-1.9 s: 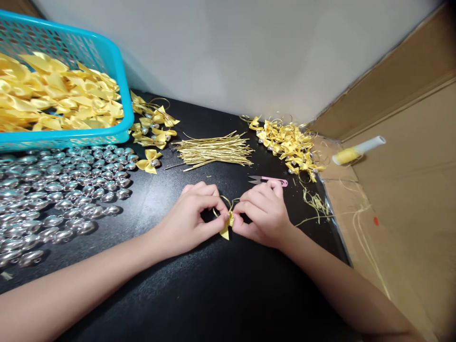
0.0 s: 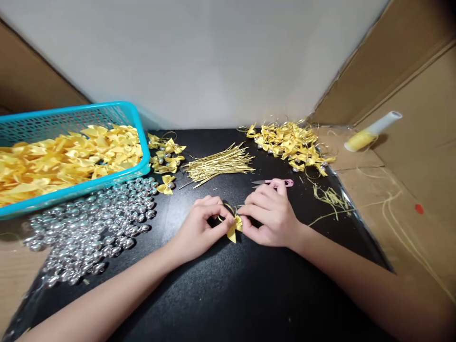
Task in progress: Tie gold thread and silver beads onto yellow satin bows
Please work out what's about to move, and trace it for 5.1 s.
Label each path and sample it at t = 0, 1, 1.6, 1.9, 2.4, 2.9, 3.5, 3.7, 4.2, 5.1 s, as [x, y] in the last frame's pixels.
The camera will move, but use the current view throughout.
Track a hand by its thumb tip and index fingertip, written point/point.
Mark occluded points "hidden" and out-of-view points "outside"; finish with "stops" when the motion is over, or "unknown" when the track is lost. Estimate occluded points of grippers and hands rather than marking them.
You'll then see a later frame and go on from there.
right hand: [243, 212]/[244, 215] [241, 214]/[236, 215] [243, 215]/[239, 211] [245, 210]/[245, 214] [236, 219]/[239, 215] [233, 220]/[242, 222] [238, 210]/[238, 219] [235, 216]/[239, 223] [236, 212]/[237, 219] [235, 215]/[236, 221]

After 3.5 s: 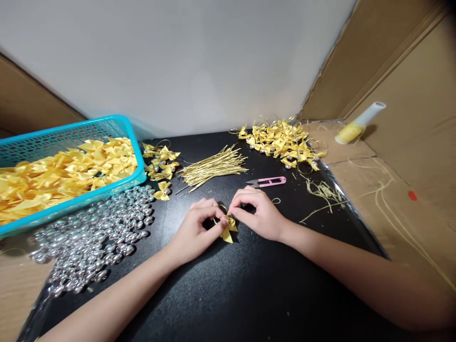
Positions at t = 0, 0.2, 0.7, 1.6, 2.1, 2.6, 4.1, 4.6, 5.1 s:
thin gold thread: hidden hidden [229, 213] [229, 211] [229, 211] [229, 210] [237, 210] [241, 222] [239, 218]
right hand: [231, 210]/[233, 219] [229, 216]/[233, 223] [231, 212]/[232, 219] [230, 216]/[230, 221] [224, 211]/[231, 223] [229, 204]/[232, 213] [232, 218]/[229, 219] [232, 223]/[232, 217] [245, 207]/[246, 208]

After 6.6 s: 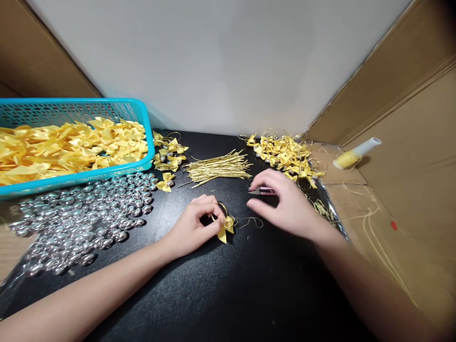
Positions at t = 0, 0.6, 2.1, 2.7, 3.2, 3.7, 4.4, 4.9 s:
yellow satin bow with silver bead: [225, 227] [223, 229] [193, 86] [200, 92] [197, 92] [176, 92] [209, 148] [168, 121]
thin gold thread: [249, 221] [251, 209] [231, 122] [220, 123] [218, 133] [237, 92] [255, 128] [239, 120]
left hand: [222, 219]/[220, 229] [219, 222]/[218, 231] [180, 58]/[177, 84] [186, 68]/[185, 91] [181, 66]/[183, 90] [161, 68]/[161, 90] [208, 138]/[202, 147] [174, 108]/[168, 123]
right hand: [247, 208]/[251, 201] [279, 197]/[276, 204] [245, 146]/[256, 144] [200, 174]/[221, 170] [205, 168]/[214, 165] [290, 139]/[291, 162] [426, 117]/[402, 143] [330, 142]/[328, 165]

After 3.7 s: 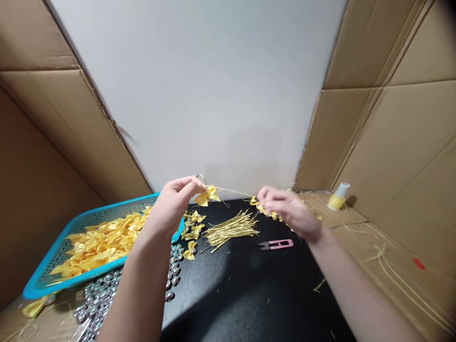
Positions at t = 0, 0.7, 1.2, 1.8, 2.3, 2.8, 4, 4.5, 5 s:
yellow satin bow with silver bead: [208, 195] [225, 217] [200, 205] [231, 220] [247, 230] [260, 227] [262, 226] [258, 225] [253, 225]
thin gold thread: [235, 192] [247, 204] [239, 201] [263, 197] [280, 196] [291, 195] [285, 200] [284, 199] [278, 198]
left hand: [202, 187]/[202, 196] [224, 212]/[221, 218] [204, 197]/[200, 205] [230, 211]/[228, 219] [243, 219]/[244, 226] [252, 222]/[253, 229] [262, 220]/[258, 224] [258, 215]/[254, 221] [252, 217]/[249, 219]
right hand: [266, 207]/[271, 219] [318, 189]/[320, 200] [285, 206]/[291, 218] [325, 171]/[321, 190] [327, 167]/[335, 162] [343, 157]/[355, 164] [312, 167]/[314, 169] [312, 167]/[314, 169] [306, 169]/[306, 171]

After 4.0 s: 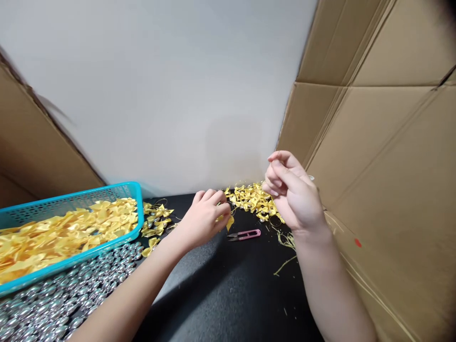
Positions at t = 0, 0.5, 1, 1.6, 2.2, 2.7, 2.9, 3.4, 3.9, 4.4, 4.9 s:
yellow satin bow with silver bead: [229, 220] [225, 219] [220, 219] [258, 248] [228, 248] [206, 247] [209, 248] [211, 249] [228, 274] [226, 247] [231, 239]
thin gold thread: [249, 194] [249, 193] [244, 192] [245, 199] [230, 203] [233, 200] [232, 201] [235, 200] [232, 209] [243, 201] [266, 188]
left hand: [229, 214]/[225, 218] [226, 209]/[222, 215] [220, 211]/[217, 214] [240, 214]/[242, 204] [233, 207]/[241, 209] [235, 215]/[236, 216] [237, 218]/[236, 213] [238, 223]/[231, 217] [235, 245]/[232, 233] [236, 218]/[239, 229] [241, 225]/[244, 241]
right hand: [272, 160]/[274, 162] [273, 160]/[275, 162] [267, 162]/[268, 164] [241, 178]/[239, 176] [235, 180]/[232, 178] [235, 178]/[234, 177] [237, 176]/[237, 175] [244, 171]/[244, 170] [239, 176]/[238, 175] [253, 166]/[255, 166] [299, 148]/[298, 145]

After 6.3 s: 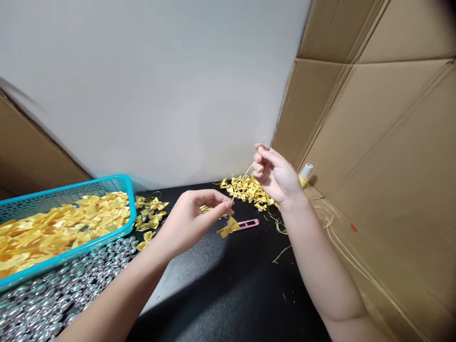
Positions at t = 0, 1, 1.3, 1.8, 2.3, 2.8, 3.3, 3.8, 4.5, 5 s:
yellow satin bow with silver bead: [229, 227] [215, 215] [217, 215] [223, 207] [224, 208] [221, 188] [210, 198] [225, 195] [223, 203] [149, 267]
thin gold thread: [241, 182] [218, 194] [218, 191] [217, 185] [218, 190] [211, 179] [212, 164] [213, 176] [210, 174] [165, 219]
left hand: [234, 205]/[233, 212] [225, 191]/[225, 194] [221, 190]/[222, 190] [206, 181]/[205, 187] [213, 188]/[196, 205] [174, 169]/[161, 193] [165, 163]/[172, 171] [198, 175]/[167, 193] [183, 168]/[154, 192] [174, 165]/[172, 187]
right hand: [258, 148]/[257, 149] [216, 199]/[222, 201] [214, 190]/[214, 197] [232, 172]/[236, 180] [223, 181]/[244, 191] [247, 165]/[259, 179] [248, 161]/[261, 180] [228, 173]/[256, 183] [234, 166]/[261, 180] [218, 184]/[215, 176]

